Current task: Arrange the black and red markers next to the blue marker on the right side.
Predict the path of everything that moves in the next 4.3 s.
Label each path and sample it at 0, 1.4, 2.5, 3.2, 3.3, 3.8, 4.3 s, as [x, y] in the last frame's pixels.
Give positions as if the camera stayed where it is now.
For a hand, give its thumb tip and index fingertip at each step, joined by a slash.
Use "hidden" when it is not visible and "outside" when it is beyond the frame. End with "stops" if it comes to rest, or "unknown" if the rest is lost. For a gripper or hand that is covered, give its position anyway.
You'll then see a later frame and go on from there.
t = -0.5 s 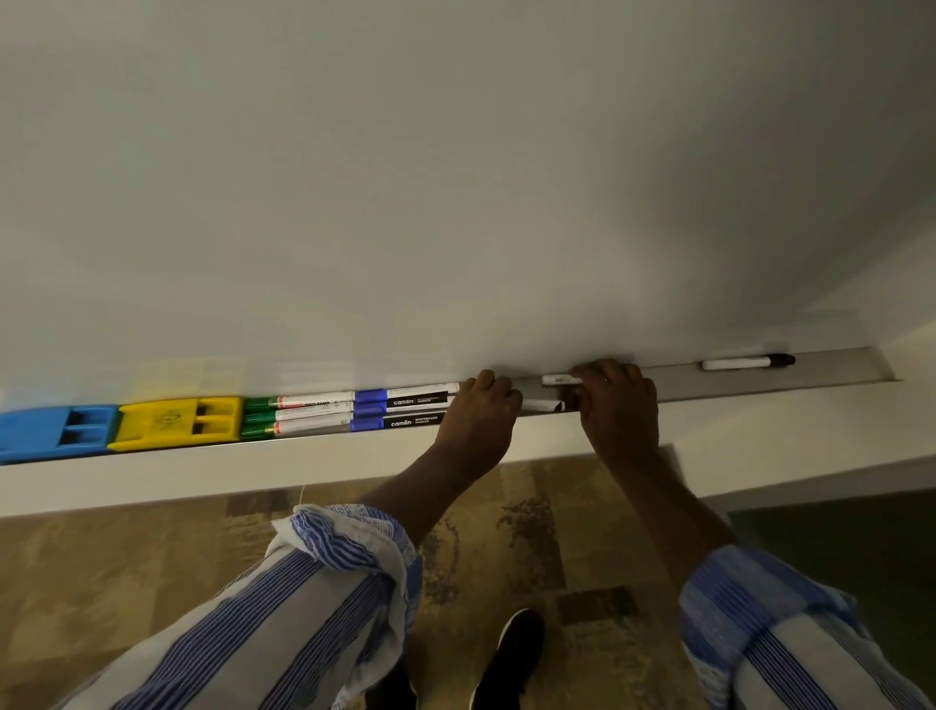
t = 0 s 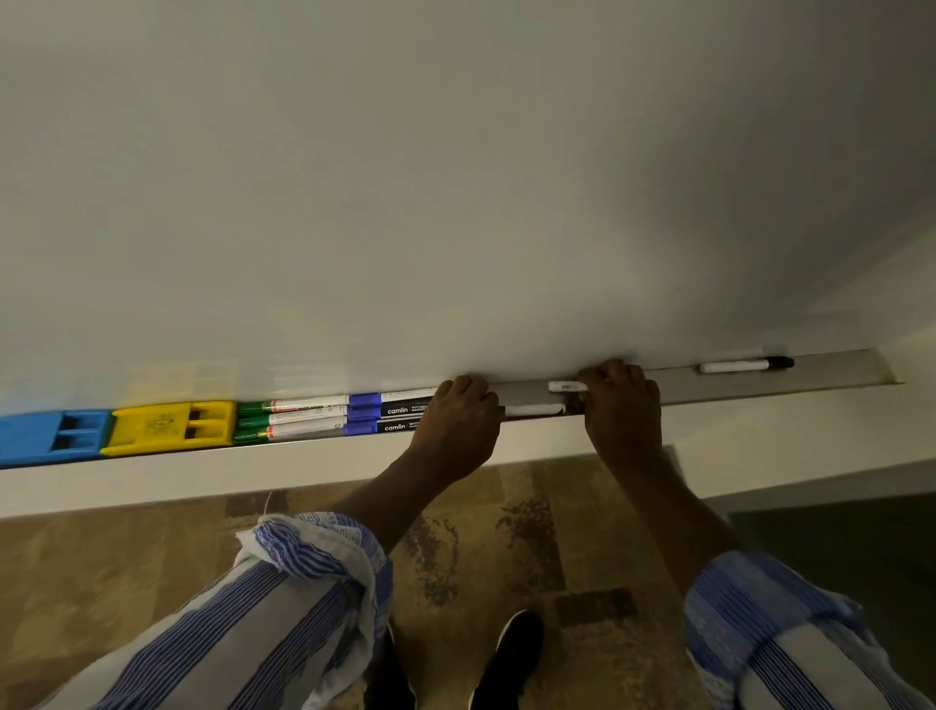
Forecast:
white marker with black cap: [592, 385] [501, 398] stops
white marker with black cap: [746, 365] [746, 365] [707, 374] [583, 368] [565, 372] [529, 382] [512, 387]
left hand: [499, 411]/[489, 415] [477, 419]/[486, 404] [515, 474]/[511, 407] [521, 454]/[508, 393] [528, 426]/[517, 373] [488, 406]/[499, 377] [495, 439]/[480, 392]
right hand: [597, 402]/[591, 385] [582, 411]/[587, 391] [684, 394]/[689, 374] [596, 354]/[601, 355] [585, 359]/[587, 360] [562, 377]/[570, 371] [559, 386]/[568, 377]

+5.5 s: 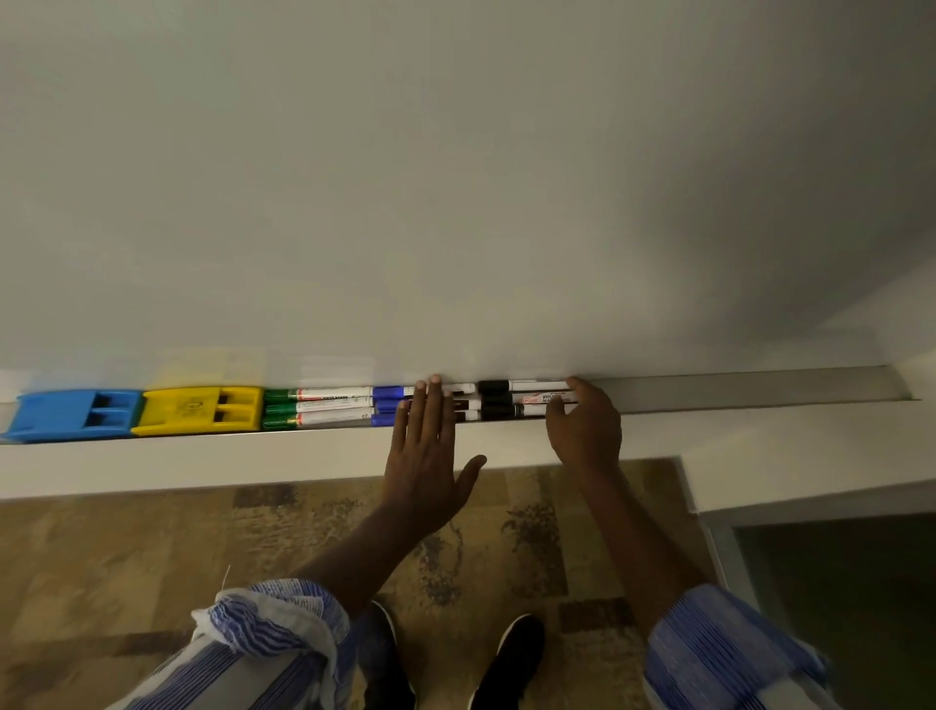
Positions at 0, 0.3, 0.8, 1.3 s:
left hand: [483, 452]/[445, 392] [472, 457]/[429, 394] [434, 450]/[384, 391] [388, 455]/[331, 399]
right hand: [557, 398]/[572, 379] [528, 409]/[561, 381] [511, 412]/[550, 379] [469, 423]/[515, 391]

